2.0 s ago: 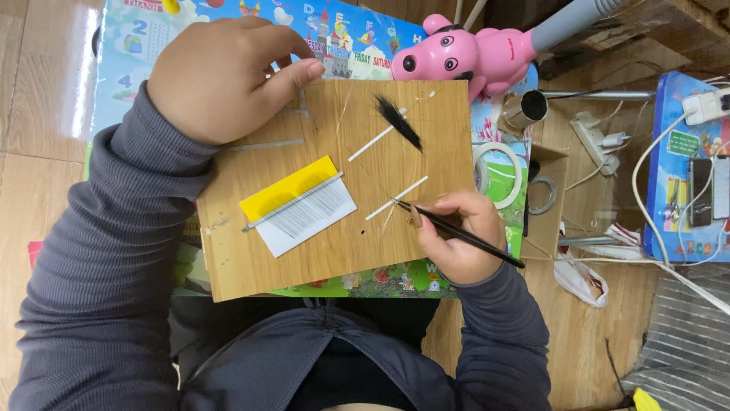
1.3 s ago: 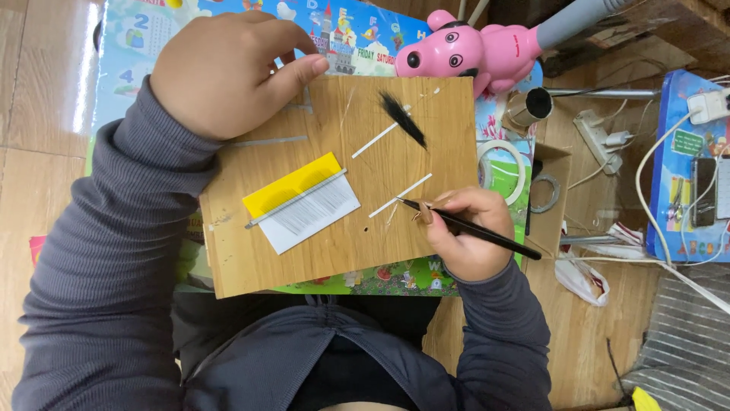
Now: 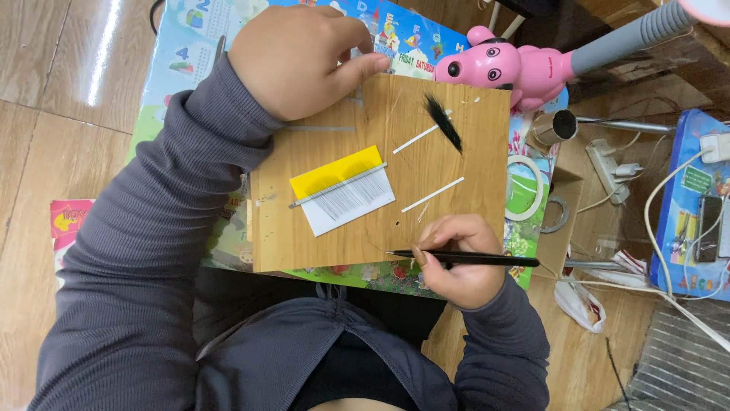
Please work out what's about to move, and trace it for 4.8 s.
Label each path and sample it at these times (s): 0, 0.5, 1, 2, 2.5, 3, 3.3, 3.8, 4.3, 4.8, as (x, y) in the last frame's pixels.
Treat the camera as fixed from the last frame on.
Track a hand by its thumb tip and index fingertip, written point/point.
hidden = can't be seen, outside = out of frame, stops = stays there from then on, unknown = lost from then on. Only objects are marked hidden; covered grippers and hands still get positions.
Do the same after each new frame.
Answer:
black tweezers: (463, 258) (483, 186) (471, 188) (548, 130) (544, 132) (537, 188) (515, 203) (508, 206) (539, 199) (553, 188)
left hand: (383, 60)/(361, 54) (380, 59)/(362, 56) (379, 60)/(360, 56) (376, 67)/(354, 63) (376, 67)/(354, 62) (375, 69)/(354, 62) (377, 70)/(355, 63) (375, 71)/(353, 65) (421, 156)/(424, 145) (482, 185)/(472, 189)
right hand: (420, 252)/(440, 239) (445, 169)/(468, 159) (434, 171)/(457, 152) (509, 112)/(540, 92) (503, 121)/(537, 100) (492, 171)/(528, 155) (468, 191)/(498, 175) (465, 194)/(491, 176) (498, 193)/(541, 180) (515, 171)/(554, 159)

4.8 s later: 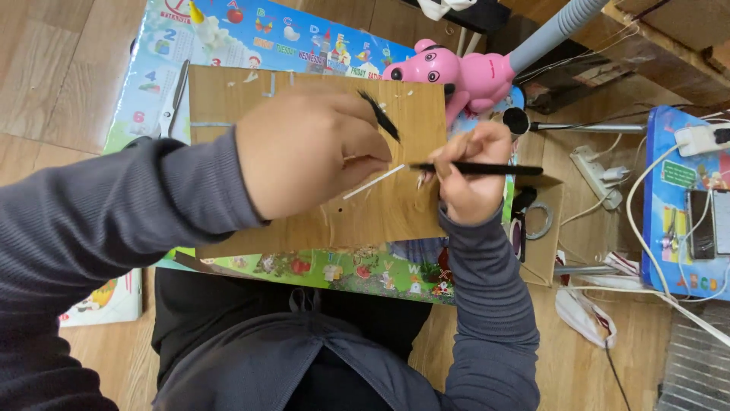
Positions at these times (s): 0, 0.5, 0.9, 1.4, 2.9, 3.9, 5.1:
black tweezers: (474, 168) (473, 155) (473, 159) (431, 198) (420, 150) (454, 166) (482, 138)
left hand: (387, 160)/(380, 165) (368, 176)/(363, 194) (352, 174)/(354, 177) (290, 31)/(275, 13) (299, 60)/(290, 47) (291, 41)/(292, 35) (365, 184)/(365, 203)
right hand: (438, 155)/(472, 140) (440, 142)/(467, 129) (429, 151)/(459, 132) (394, 191)/(410, 166) (386, 141)/(405, 115) (419, 159)/(456, 146) (456, 120)/(476, 110)

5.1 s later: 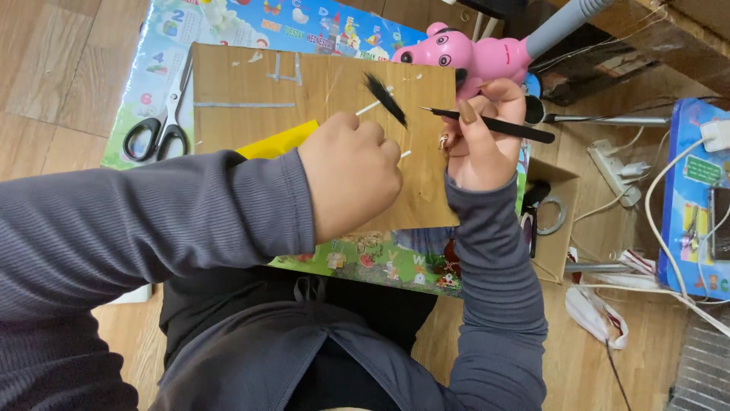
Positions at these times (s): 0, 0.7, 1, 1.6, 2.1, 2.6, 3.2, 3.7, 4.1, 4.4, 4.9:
black tweezers: (489, 123) (443, 178) (434, 182) (431, 188) (428, 189) (428, 192) stops
left hand: (367, 170)/(366, 189) (319, 46)/(303, 24) (304, 26)/(300, 21) (301, 33)/(292, 36) stops
right hand: (463, 104)/(484, 94) (398, 175)/(419, 147) (394, 180)/(411, 157) (396, 188)/(413, 164) stops

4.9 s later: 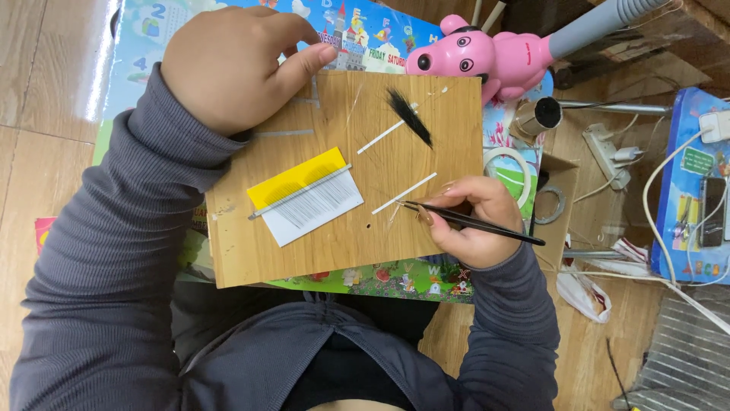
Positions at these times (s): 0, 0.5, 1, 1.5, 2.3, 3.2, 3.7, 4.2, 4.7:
black tweezers: (472, 223) (464, 231) (463, 249) (427, 259) (473, 180) (514, 166) (485, 173) (495, 179) (485, 208)
right hand: (426, 217)/(448, 192) (419, 219)/(433, 204) (415, 247)/(431, 231) (380, 255)/(398, 239) (429, 162)/(457, 155) (463, 148)/(499, 125) (445, 157)/(474, 137) (451, 157)/(480, 144) (436, 197)/(461, 178)

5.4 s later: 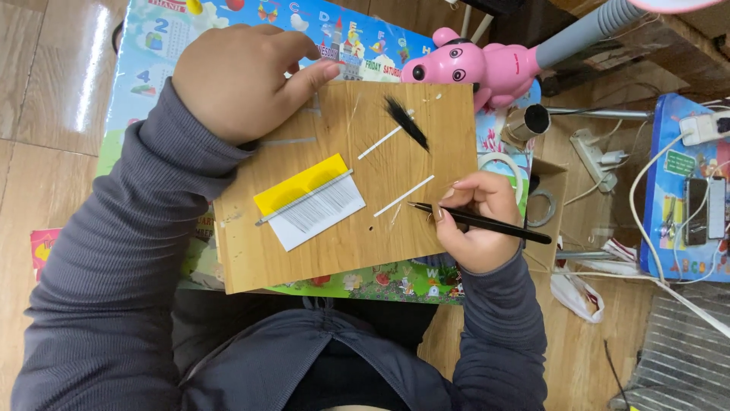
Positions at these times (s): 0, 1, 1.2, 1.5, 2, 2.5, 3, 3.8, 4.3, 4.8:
black tweezers: (480, 221) (477, 220) (501, 203) (506, 173) (504, 174) (514, 177) (488, 211) (486, 213) (479, 221) (477, 223)
right hand: (439, 209)/(458, 186) (432, 211)/(459, 187) (455, 186)/(487, 170) (469, 156)/(502, 140) (467, 156)/(499, 143) (472, 160)/(505, 148) (442, 204)/(468, 182) (442, 206)/(465, 183) (434, 212)/(460, 191) (434, 212)/(457, 195)

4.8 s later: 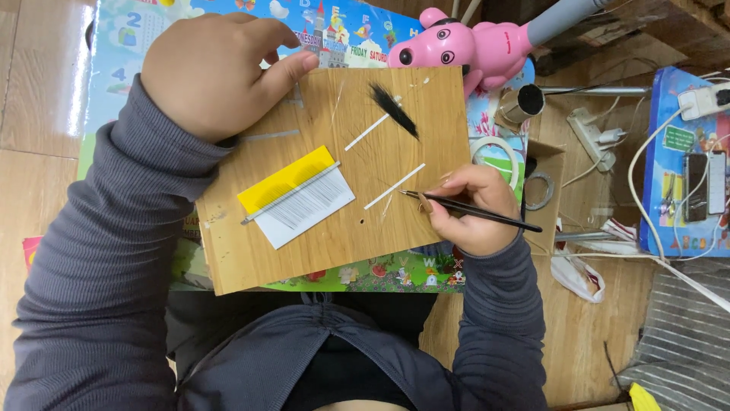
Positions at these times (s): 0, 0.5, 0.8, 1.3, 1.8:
black tweezers: (471, 210) (452, 238) (429, 242) (428, 243) (499, 183)
right hand: (427, 200)/(450, 182) (403, 239)/(423, 223) (384, 244)/(400, 226) (382, 243)/(400, 227) (446, 166)/(475, 157)

